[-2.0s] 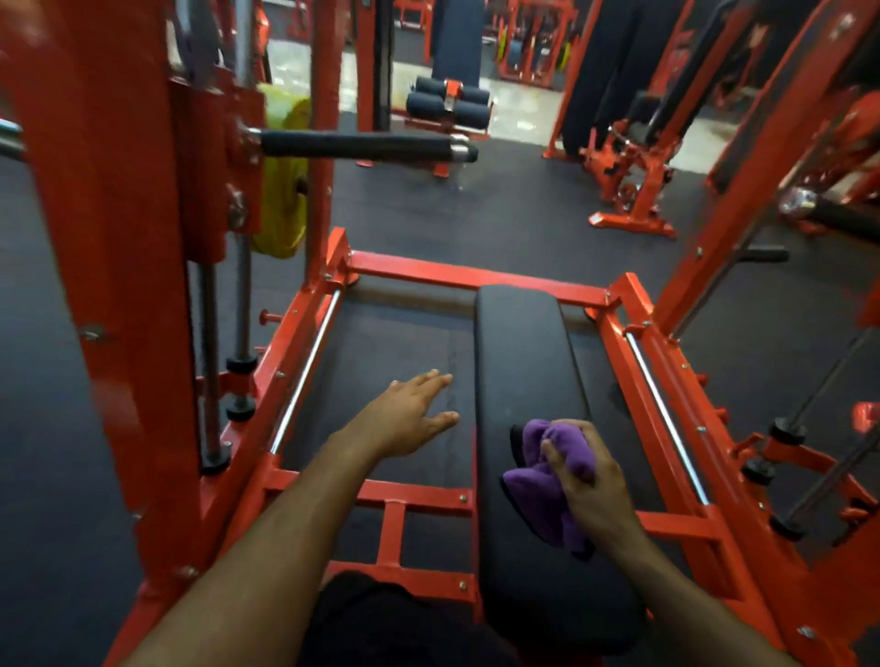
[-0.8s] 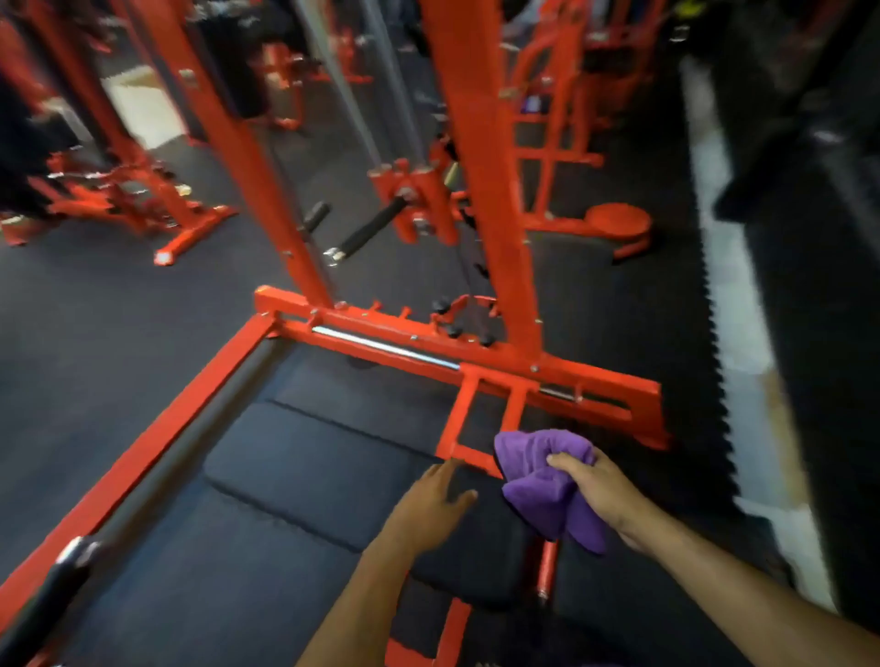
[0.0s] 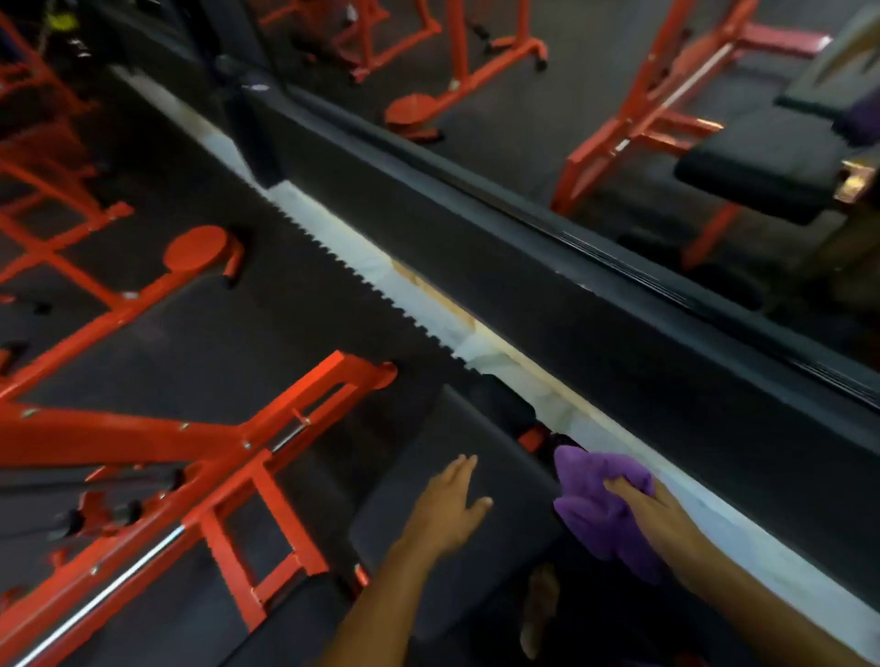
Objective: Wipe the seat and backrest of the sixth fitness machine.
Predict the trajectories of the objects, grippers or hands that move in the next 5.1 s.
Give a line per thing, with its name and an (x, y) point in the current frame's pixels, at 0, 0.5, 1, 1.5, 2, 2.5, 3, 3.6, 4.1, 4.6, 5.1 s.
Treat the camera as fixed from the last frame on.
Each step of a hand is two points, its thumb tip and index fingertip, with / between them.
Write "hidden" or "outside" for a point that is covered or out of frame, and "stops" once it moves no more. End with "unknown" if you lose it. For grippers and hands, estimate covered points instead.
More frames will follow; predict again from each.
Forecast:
purple cloth with black trim: (602, 506) (628, 455) (546, 415) (648, 448) (576, 440) (634, 441) (610, 423) (607, 431) (590, 442) (606, 452) (601, 476)
left hand: (487, 492)/(471, 447) (538, 421)/(526, 395) (519, 418)/(523, 395) (567, 462)/(586, 444) (554, 456)/(562, 444) (571, 449)/(579, 427) (601, 404)/(599, 406) (590, 408)/(595, 401) (564, 452)/(569, 442) (553, 459)/(564, 437) (557, 457)/(566, 438)
right hand: (601, 498)/(615, 508) (629, 454)/(624, 431) (536, 417)/(546, 411) (637, 442)/(634, 444) (570, 442)/(578, 440) (651, 437)/(638, 435) (619, 424)/(615, 423) (617, 428)/(620, 429) (573, 442)/(582, 444) (589, 448)/(602, 455) (590, 456)/(599, 471)

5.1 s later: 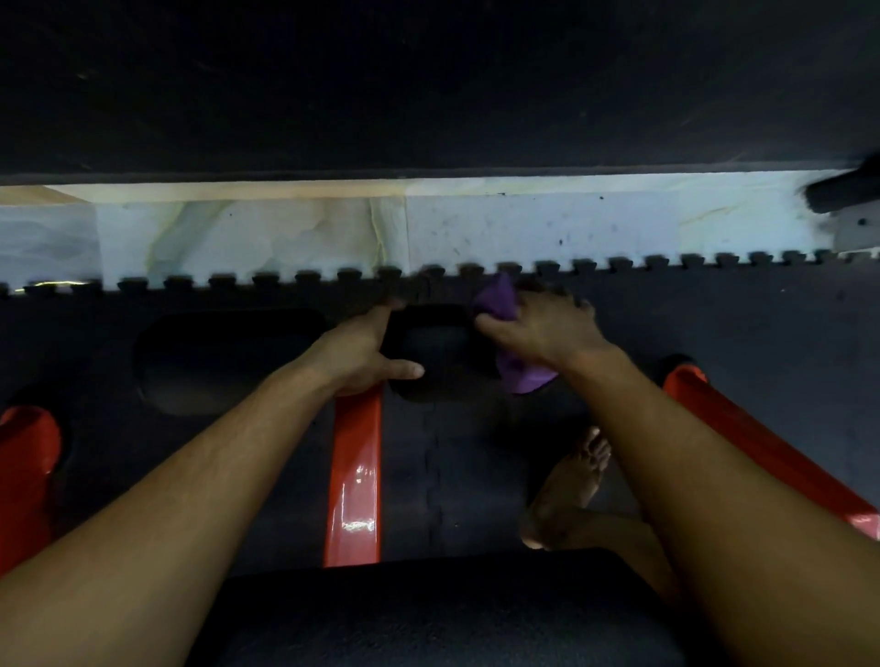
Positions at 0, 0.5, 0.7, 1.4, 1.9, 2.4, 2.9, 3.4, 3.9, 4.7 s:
purple cloth with black trim: (513, 337) (485, 334) (501, 333) (506, 327) (510, 326) (475, 333) (488, 330) (509, 322) (155, 362) (236, 349)
left hand: (418, 373)/(401, 310) (425, 388)/(398, 313) (406, 380)/(398, 306) (412, 350)/(412, 295) (401, 364)/(414, 311) (407, 384)/(424, 330) (427, 370)/(421, 314) (261, 323)/(260, 259) (171, 374)/(157, 339) (154, 331)/(167, 319)
right hand: (472, 324)/(498, 322) (463, 329)/(488, 310) (462, 321)/(492, 314) (474, 307)/(503, 306) (477, 308)/(506, 308) (443, 314)/(468, 305) (450, 315)/(472, 301) (481, 308)/(497, 291) (119, 373)/(127, 331) (227, 354)/(233, 321)

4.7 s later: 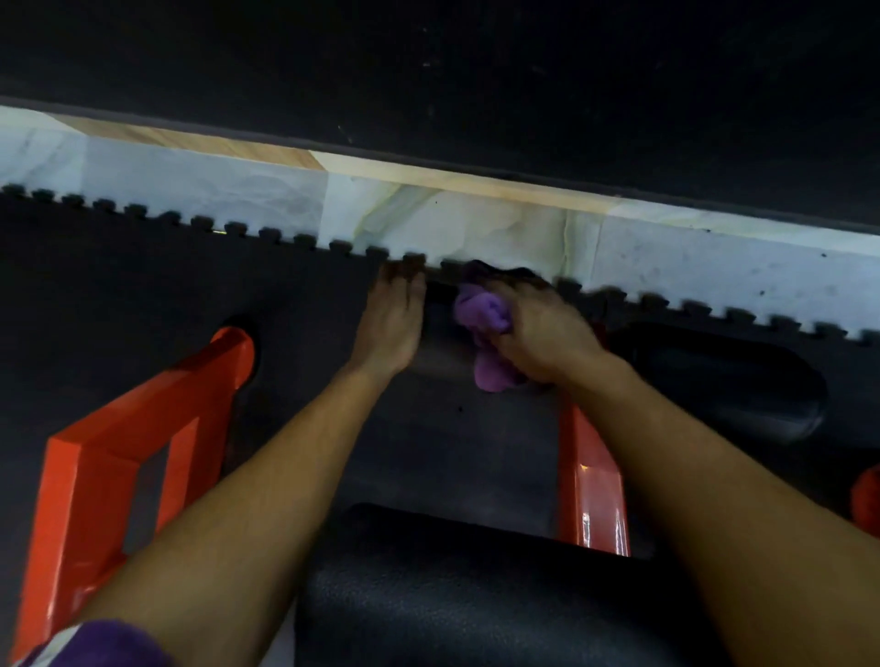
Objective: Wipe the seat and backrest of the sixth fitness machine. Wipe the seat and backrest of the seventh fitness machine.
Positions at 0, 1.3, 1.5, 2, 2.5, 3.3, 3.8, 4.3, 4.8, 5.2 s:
purple cloth with black trim: (490, 325) (477, 314) (458, 323) (482, 326) (785, 390) hidden hidden hidden hidden hidden
left hand: (419, 292)/(416, 284) (422, 248)/(434, 255) (418, 270)/(433, 290) (415, 264)/(407, 258) (527, 244)/(511, 246) unknown
right hand: (489, 328)/(487, 299) (495, 357)/(474, 295) (485, 385)/(442, 323) (505, 389)/(464, 347) (856, 420)/(764, 315) unknown

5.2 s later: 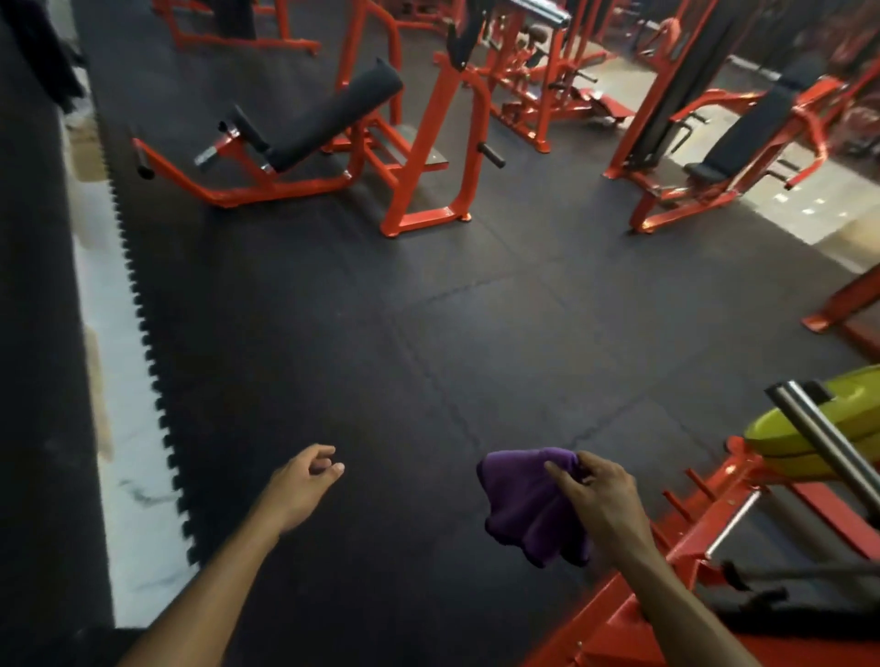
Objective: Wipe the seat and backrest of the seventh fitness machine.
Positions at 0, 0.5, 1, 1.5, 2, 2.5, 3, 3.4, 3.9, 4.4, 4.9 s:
purple cloth with black trim: (533, 502) (621, 383) (653, 286) (652, 248) (666, 217) (671, 172) (691, 155) (702, 134) (701, 111) (707, 94) (712, 73)
left hand: (342, 457)/(340, 445) (489, 331)/(488, 324) (554, 251)/(550, 240) (572, 216)/(572, 211) (596, 186)/(596, 183) (595, 166)/(592, 164) (633, 141)/(635, 138) (653, 125)/(652, 124) (675, 109)/(677, 108) (697, 94)/(703, 92) (720, 74)/(721, 71)
right hand: (551, 462)/(560, 476) (629, 361)/(634, 371) (663, 267)/(670, 278) (660, 238)/(668, 246) (670, 211)/(675, 217) (677, 169)/(682, 172) (697, 150)/(698, 152) (706, 131)/(709, 132) (707, 109)/(709, 110) (717, 93)/(717, 91) (719, 72)/(719, 74)

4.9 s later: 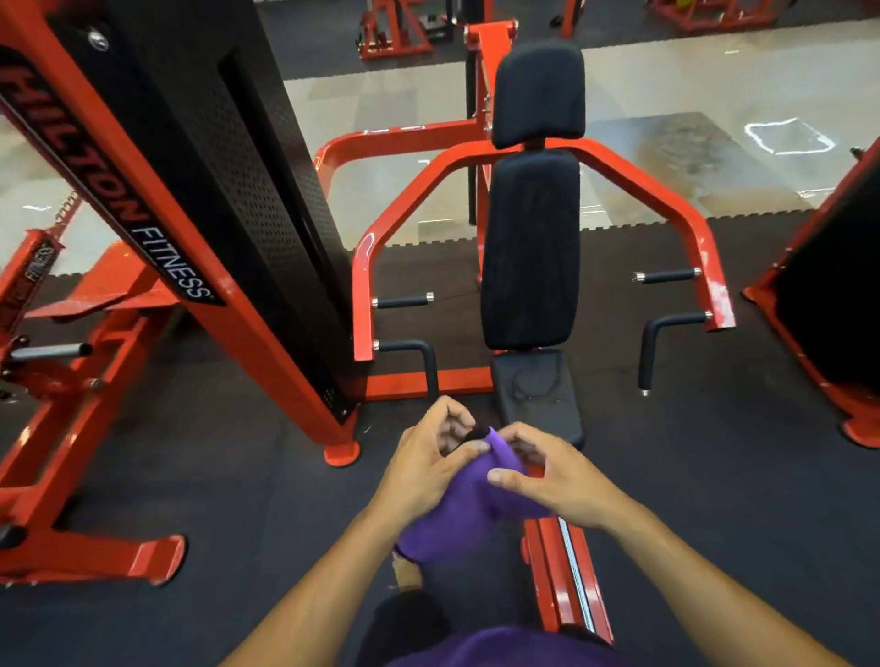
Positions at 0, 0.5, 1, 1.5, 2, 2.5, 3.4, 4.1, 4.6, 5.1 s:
purple cloth with black trim: (467, 498) (453, 382) (450, 337) (466, 302) (447, 340) (474, 232) (429, 347) (537, 394) (556, 388) (556, 377)
left hand: (483, 444)/(472, 433) (411, 372)/(406, 365) (414, 332)/(422, 318) (424, 259)/(429, 253) (439, 315)/(449, 317) (414, 269)/(434, 245) (369, 320)/(387, 315) (451, 345)/(469, 326) (485, 315)/(513, 293) (504, 298)/(531, 284)
right hand: (489, 474)/(489, 461) (475, 355)/(453, 349) (501, 336)/(497, 333) (516, 243)/(521, 258) (500, 310)/(485, 317) (499, 257)/(502, 243) (452, 331)/(460, 335) (553, 358)/(550, 368) (558, 369)/(560, 377) (557, 366)/(567, 373)

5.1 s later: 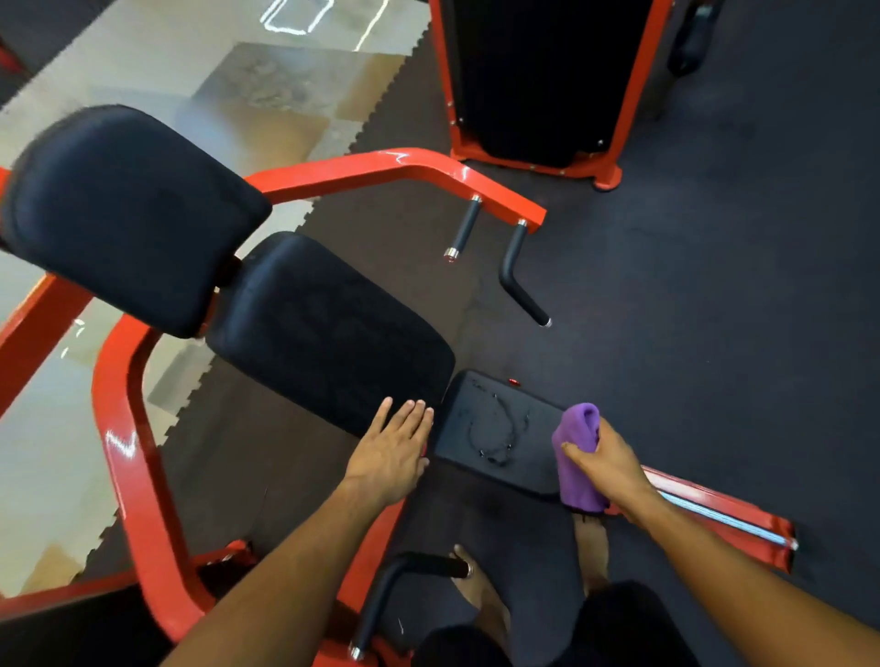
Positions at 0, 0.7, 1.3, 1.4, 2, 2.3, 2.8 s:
purple cloth with black trim: (579, 458) (590, 388) (538, 393) (496, 376) (560, 402) (475, 367) (537, 392)
left hand: (427, 449)/(426, 399) (494, 402)/(468, 383) (490, 423)/(470, 398) stops
right hand: (567, 448)/(575, 437) (594, 405)/(597, 392) (526, 387)/(524, 388) (485, 370)/(485, 368) (550, 396)/(547, 400) (473, 364)/(469, 367) (527, 387)/(522, 387)

